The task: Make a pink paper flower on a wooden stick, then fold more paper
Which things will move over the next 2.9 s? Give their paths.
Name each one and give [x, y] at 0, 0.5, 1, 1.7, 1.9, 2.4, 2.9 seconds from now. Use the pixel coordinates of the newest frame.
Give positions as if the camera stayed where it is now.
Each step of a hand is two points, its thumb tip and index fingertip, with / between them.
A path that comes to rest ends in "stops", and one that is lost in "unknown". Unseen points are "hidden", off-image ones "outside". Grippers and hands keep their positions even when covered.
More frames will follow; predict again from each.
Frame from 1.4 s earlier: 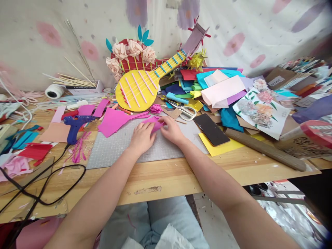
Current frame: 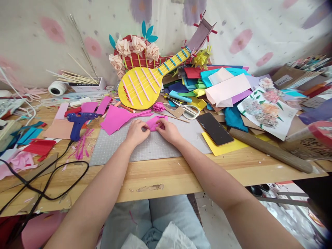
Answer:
left hand: [148, 129]/[149, 129] [152, 127]/[148, 129] [151, 128]/[153, 126] [146, 127]/[151, 123] [147, 124]/[148, 119] [151, 128]/[149, 120] [146, 127]/[150, 123]
right hand: [157, 128]/[155, 124] [158, 128]/[157, 124] [157, 127]/[155, 126] [161, 129]/[157, 127] [158, 127]/[156, 125] [159, 128]/[157, 124] [165, 127]/[160, 125]

